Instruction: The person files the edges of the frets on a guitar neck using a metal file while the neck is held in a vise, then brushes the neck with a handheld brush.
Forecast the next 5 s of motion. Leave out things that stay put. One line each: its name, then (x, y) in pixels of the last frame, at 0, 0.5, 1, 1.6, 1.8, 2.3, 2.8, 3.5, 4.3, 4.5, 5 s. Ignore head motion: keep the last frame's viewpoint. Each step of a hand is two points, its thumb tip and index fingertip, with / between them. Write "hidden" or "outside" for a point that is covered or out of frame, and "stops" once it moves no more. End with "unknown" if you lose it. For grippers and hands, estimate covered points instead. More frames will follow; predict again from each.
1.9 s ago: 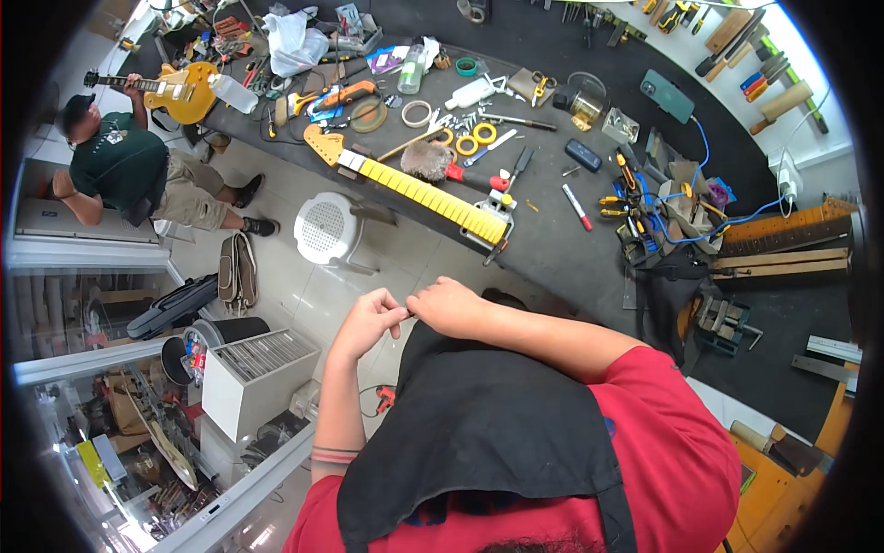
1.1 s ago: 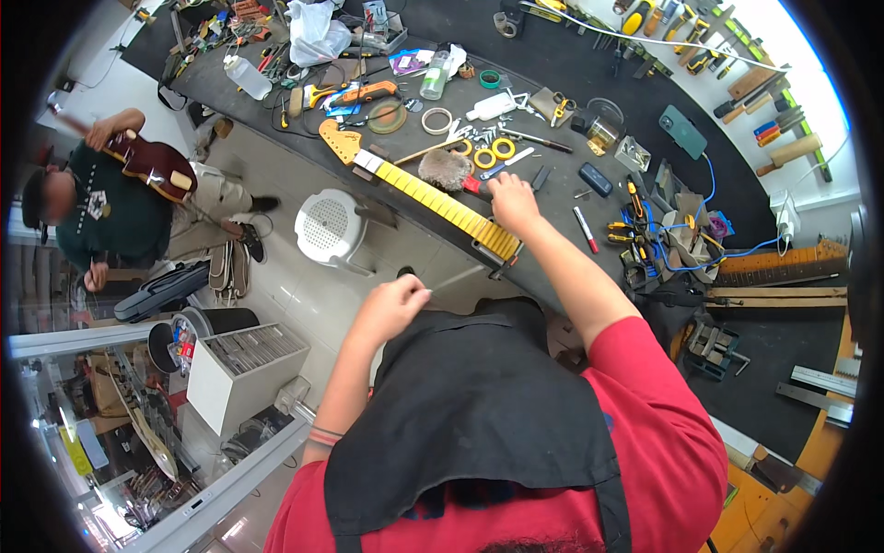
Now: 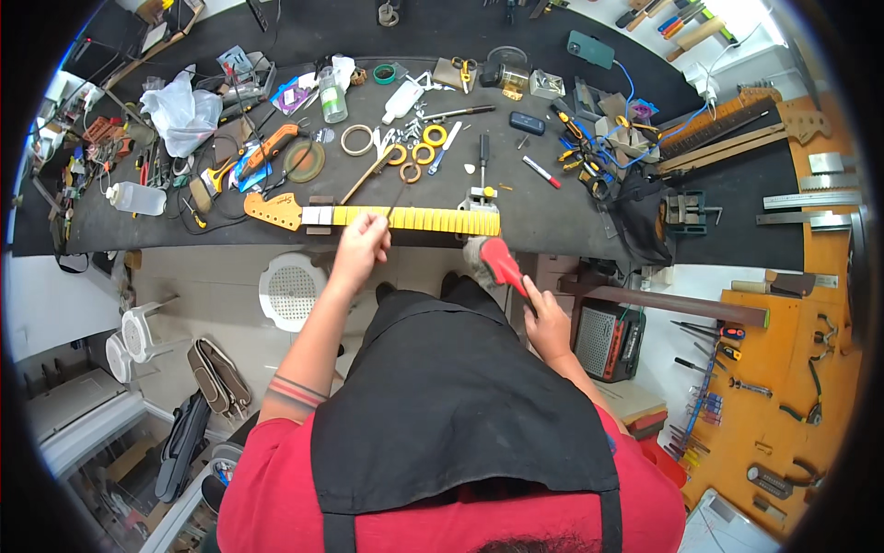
metal file with wooden handle: (391, 210) (363, 223) (362, 217) (437, 204) (434, 224) (383, 237) (351, 232) (305, 232) (423, 250) (414, 232) (452, 238)
red-handled brush: (503, 264) (430, 246) (457, 230) (492, 210) (526, 181) (476, 180) (422, 193) (406, 156) (419, 150) stops
left hand: (381, 217)/(386, 225) (365, 242)/(369, 232) (376, 236)/(376, 224) (443, 230)/(440, 208) (424, 239)/(428, 219) (368, 243)/(382, 224) (334, 246)/(347, 235) (298, 251)/(311, 247) (400, 273)/(396, 262) (412, 254)/(411, 245) (458, 264)/(447, 249)
right hand: (528, 307)/(523, 274) (464, 272)/(455, 233) (478, 259)/(466, 229) (515, 234)/(499, 214) (537, 210)/(522, 192) (498, 214)/(485, 196) (431, 230)/(441, 205) (437, 167)/(430, 149) (489, 256)/(486, 253) (531, 256)/(519, 249) (490, 235)/(491, 213)

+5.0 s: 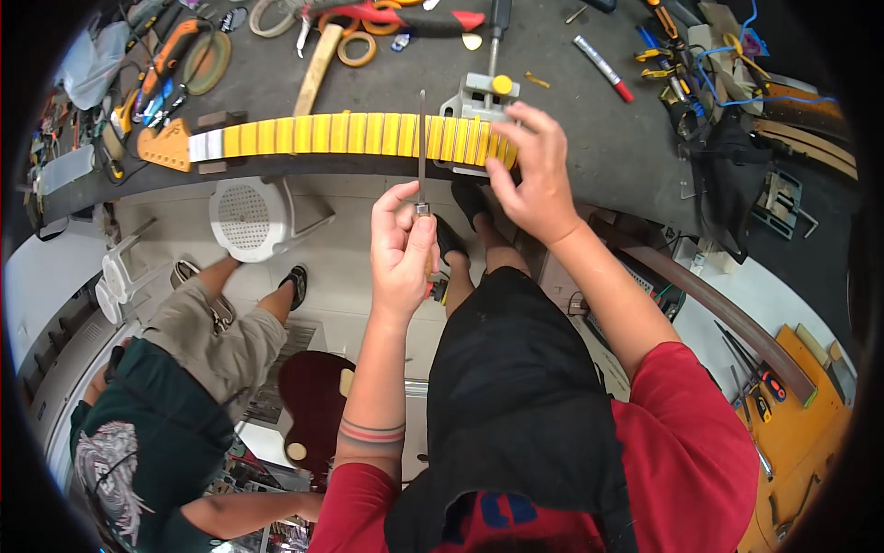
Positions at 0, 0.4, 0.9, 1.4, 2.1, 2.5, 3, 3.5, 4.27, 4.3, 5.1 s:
metal file with wooden handle: (421, 166) (435, 175) (443, 184) (434, 189) (434, 198) (435, 199) (428, 197) (454, 196) (458, 182) (459, 164) (453, 197)
left hand: (426, 217)/(413, 183) (434, 226)/(421, 192) (439, 238)/(428, 204) (433, 248)/(418, 212) (438, 258)/(419, 223) (440, 260)/(422, 224) (435, 259)/(416, 222) (439, 259)/(431, 227) (443, 242)/(444, 210) (444, 224)/(444, 191) (447, 252)/(445, 223)
right hand: (496, 162)/(500, 126) (485, 189)/(521, 119) (519, 203)/(544, 152) (543, 171)/(539, 167) (562, 178)/(558, 174) (552, 182)/(549, 178) (558, 184)/(554, 180) (508, 283)/(502, 283) (485, 172)/(465, 152) stops

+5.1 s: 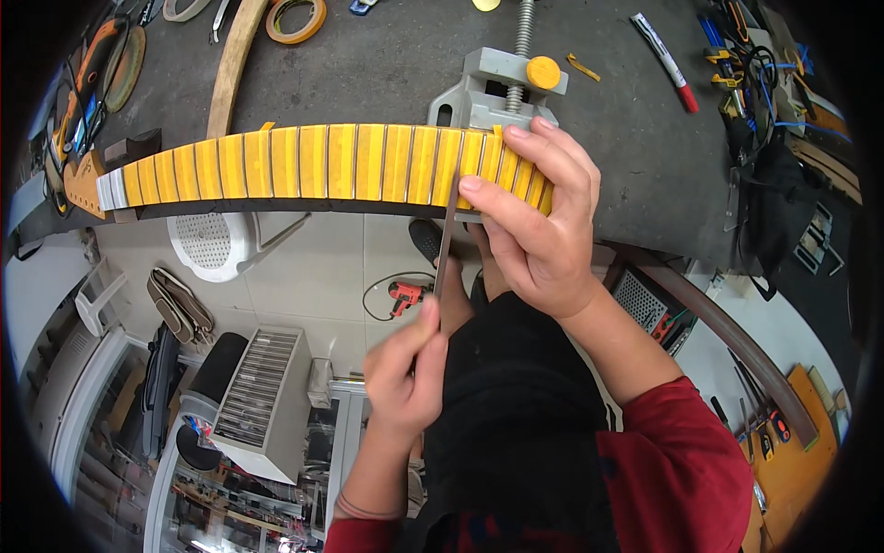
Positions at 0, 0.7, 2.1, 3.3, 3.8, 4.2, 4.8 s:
metal file with wooden handle: (446, 242) (460, 182) (445, 255) (449, 250) (435, 278) (465, 134) (448, 245)
left hand: (438, 323)/(435, 285) (443, 298)/(438, 258) (438, 321)/(438, 287) (442, 314)/(437, 284) (431, 347)/(426, 326) (447, 266)/(447, 221) (443, 311)/(439, 282)

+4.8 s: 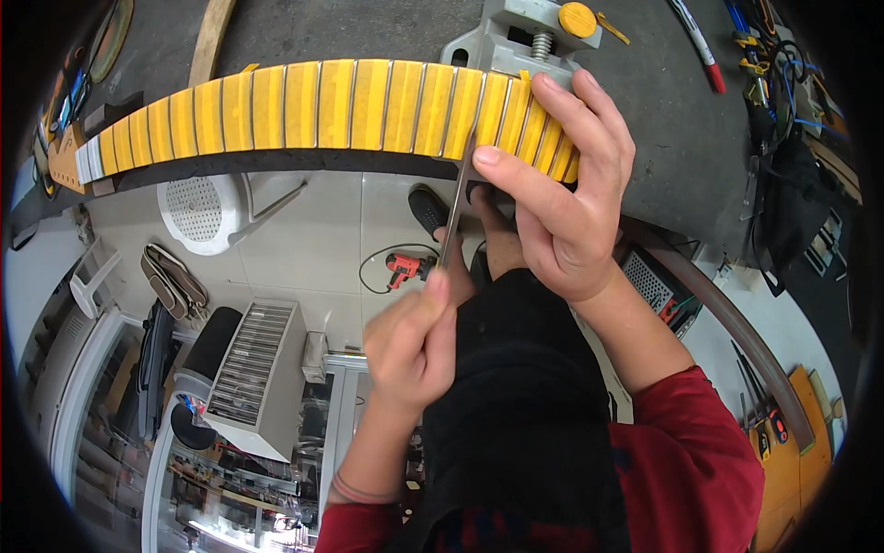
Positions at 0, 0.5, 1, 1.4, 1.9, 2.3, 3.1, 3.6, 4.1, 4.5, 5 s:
metal file with wooden handle: (454, 212) (438, 247) (485, 80) (480, 66) (471, 124) (477, 114) (481, 92) (464, 190) (458, 197) (455, 205) (477, 96)
left hand: (446, 286)/(444, 253) (430, 320)/(427, 298) (460, 228)/(453, 177) (458, 227)/(458, 173) (454, 265)/(447, 220) (456, 251)/(452, 202) (466, 237)/(466, 184) (448, 284)/(449, 243) (448, 294)/(447, 255) (448, 292)/(448, 255) (462, 239)/(460, 186)
right hand: (520, 176)/(474, 154) (525, 175)/(476, 148) (525, 176)/(478, 145) (520, 178)/(475, 144) (514, 181)/(476, 155) (517, 185)/(478, 160) (519, 183)/(478, 140) stops

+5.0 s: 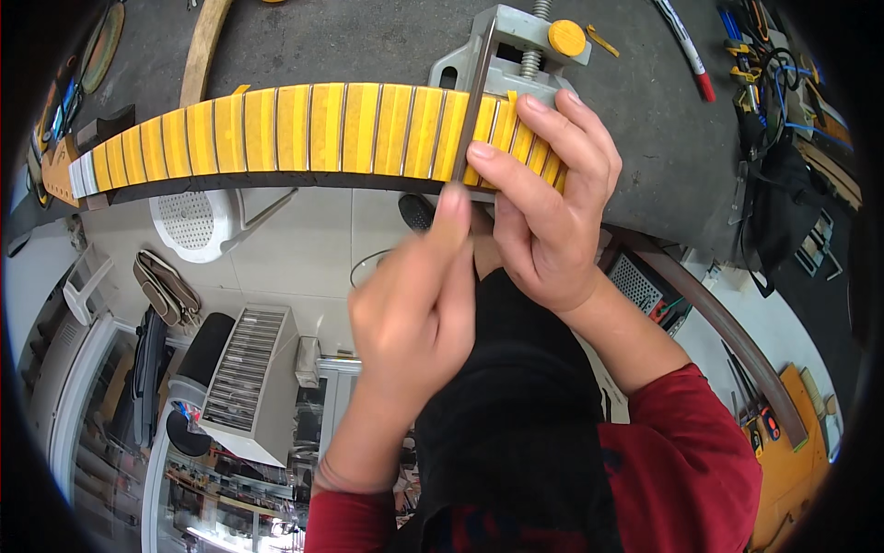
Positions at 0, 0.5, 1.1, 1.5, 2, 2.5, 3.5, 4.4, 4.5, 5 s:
metal file with wooden handle: (472, 113) (475, 90) (438, 254) (445, 230) (458, 188) (445, 247) (461, 211) (457, 212) (471, 113) (474, 125)
left hand: (457, 251)/(455, 202) (457, 234)/(455, 185) (433, 323)/(430, 303) (428, 317)/(423, 290) (440, 282)/(439, 251) (426, 327)/(429, 308) (443, 298)/(449, 269) (438, 298)/(448, 272) (451, 254)/(459, 217) (453, 261)/(461, 225)
right hand: (514, 195)/(470, 154) (516, 191)/(470, 152) (515, 176)/(480, 157) (511, 173)/(480, 160) (510, 178)/(472, 166) (513, 177)/(472, 163) (517, 190)/(477, 157) (510, 199)/(473, 162) (507, 200)/(470, 163) unknown

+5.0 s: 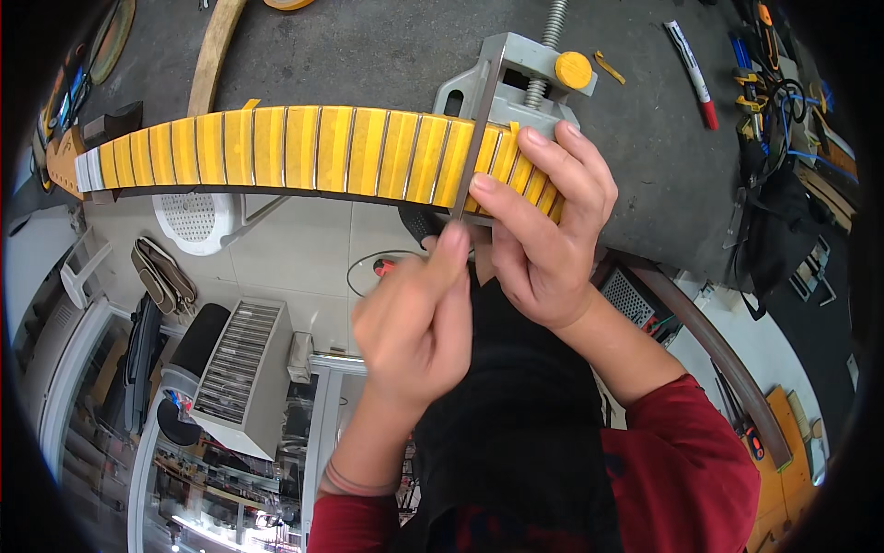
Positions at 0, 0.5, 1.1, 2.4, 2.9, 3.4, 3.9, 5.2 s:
metal file with wooden handle: (475, 145) (456, 232) (475, 122) (472, 164) (450, 250) (465, 192) (478, 132) (468, 181)
left hand: (447, 276)/(456, 244) (438, 318)/(445, 292) (454, 266)/(462, 223) (444, 286)/(452, 252) (429, 319)/(435, 296) (440, 285)/(446, 253) (443, 262)/(453, 228) (433, 287)/(441, 268)

